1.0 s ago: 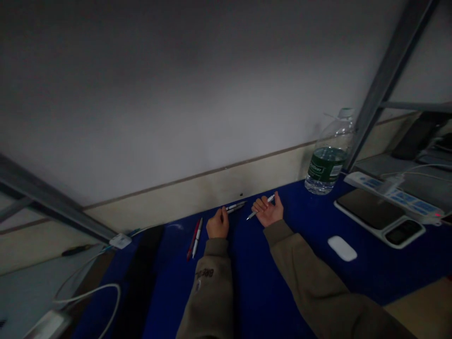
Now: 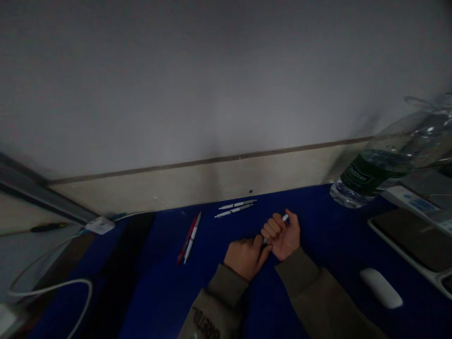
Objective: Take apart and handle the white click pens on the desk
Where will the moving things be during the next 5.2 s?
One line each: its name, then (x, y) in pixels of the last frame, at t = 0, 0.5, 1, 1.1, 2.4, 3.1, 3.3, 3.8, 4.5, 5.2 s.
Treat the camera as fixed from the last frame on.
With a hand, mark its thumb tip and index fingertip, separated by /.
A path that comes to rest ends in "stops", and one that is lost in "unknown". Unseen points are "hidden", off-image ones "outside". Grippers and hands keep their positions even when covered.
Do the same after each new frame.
white click pen: (274, 232) (274, 227) (274, 224) (273, 226) (231, 220) (207, 211) (210, 215) (210, 220) (204, 229) (197, 239)
white click pen: (234, 211) (234, 211) (234, 211) (234, 211) (234, 211) (234, 211) (234, 211) (238, 220) (238, 229) (249, 240)
left hand: (269, 248)/(261, 247) (264, 244)/(257, 246) (265, 242)/(256, 247) (265, 242)/(257, 247) (218, 214)/(224, 214) (208, 215)/(204, 212) (209, 218)/(205, 218) (210, 225)/(204, 228) (219, 222)/(216, 209) (248, 240)/(242, 241)
right hand: (285, 210)/(286, 229) (284, 208)/(285, 226) (285, 206)/(283, 225) (281, 207)/(282, 226) (247, 223)/(238, 225) (245, 228)/(239, 214) (244, 227)/(240, 210) (246, 223)/(242, 211) (243, 225)/(243, 224) (252, 239)/(246, 238)

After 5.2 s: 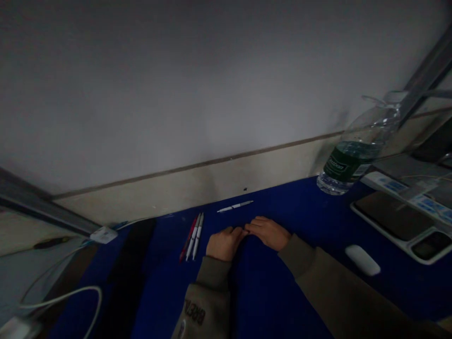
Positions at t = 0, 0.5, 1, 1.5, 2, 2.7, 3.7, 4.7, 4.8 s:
white click pen: (245, 232) (245, 230) (246, 224) (249, 226) (251, 225) (251, 224) (267, 220) (255, 227) (255, 227)
left hand: (245, 234)/(241, 235) (243, 230)/(241, 234) (244, 229)/(243, 229) (246, 230)/(245, 229) (250, 231)/(249, 227) (247, 229)/(247, 227) (246, 227)/(238, 240) (250, 235)/(247, 236) (251, 235)/(247, 236)
right hand: (249, 233)/(244, 232) (246, 232)/(243, 230) (247, 225)/(243, 220) (250, 220)/(244, 220) (253, 215)/(247, 211) (252, 219)/(249, 209) (264, 203)/(267, 219) (244, 229)/(256, 236) (244, 228)/(257, 236)

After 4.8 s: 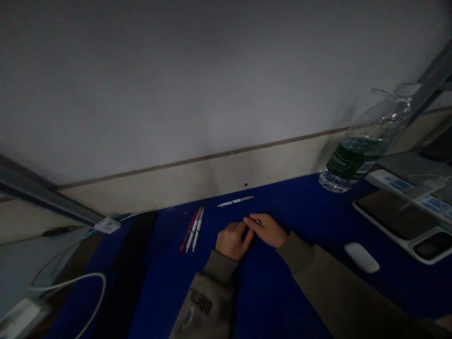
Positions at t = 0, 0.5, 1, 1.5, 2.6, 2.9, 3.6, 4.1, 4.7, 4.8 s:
white click pen: (256, 221) (263, 212) stops
left hand: (251, 229)/(247, 230) (243, 222)/(240, 228) (239, 219)/(238, 223) (239, 219)/(237, 221) (237, 218)/(236, 222) (238, 218)/(236, 220) stops
right hand: (244, 222)/(257, 230) (255, 209)/(260, 221) (254, 209)/(260, 217) (257, 208)/(261, 217) (256, 207)/(261, 215) (257, 206)/(263, 216) (256, 209)/(259, 214) stops

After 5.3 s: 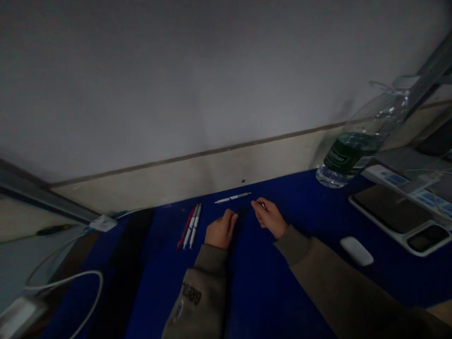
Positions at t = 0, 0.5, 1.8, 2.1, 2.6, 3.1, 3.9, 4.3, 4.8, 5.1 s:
white click pen: (261, 205) (262, 205) (258, 208) (258, 208) (252, 206) (258, 208) (255, 205) (252, 208) (248, 215) (245, 216)
left hand: (236, 217)/(234, 217) (241, 220)/(239, 222) (244, 219)/(236, 229) (245, 219)/(237, 229) (245, 220)/(237, 229) (245, 220)/(236, 229) (244, 219)/(236, 228) (244, 220)/(237, 227) (248, 224)/(242, 218) (244, 220)/(241, 218)
right hand: (252, 203)/(257, 210) (253, 201)/(258, 211) (253, 202)/(256, 215) (256, 200)/(258, 217) (252, 204)/(246, 209) (250, 207)/(254, 207) (252, 203)/(249, 208) (247, 211)/(247, 210) (243, 218)/(248, 222) (245, 212)/(245, 217)

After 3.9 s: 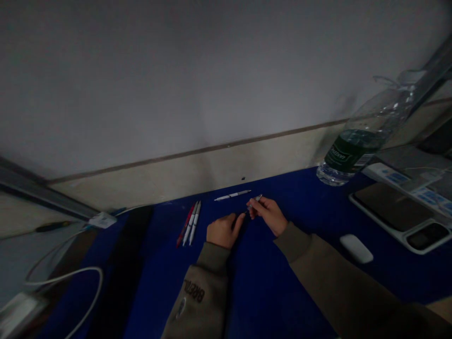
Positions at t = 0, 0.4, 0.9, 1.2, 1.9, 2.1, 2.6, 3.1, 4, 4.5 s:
white click pen: (254, 202) (252, 206) (248, 213) (244, 214) stops
left hand: (243, 216)/(236, 226) (243, 217)/(237, 225) (247, 222)/(242, 215) (244, 218)/(240, 215) (242, 217)/(240, 215) (242, 217)/(240, 217) stops
right hand: (251, 200)/(248, 206) (246, 208)/(246, 207) (242, 216)/(248, 219) (244, 210)/(244, 215) (245, 211)/(244, 209) (246, 211)/(243, 204) (245, 211)/(241, 206) stops

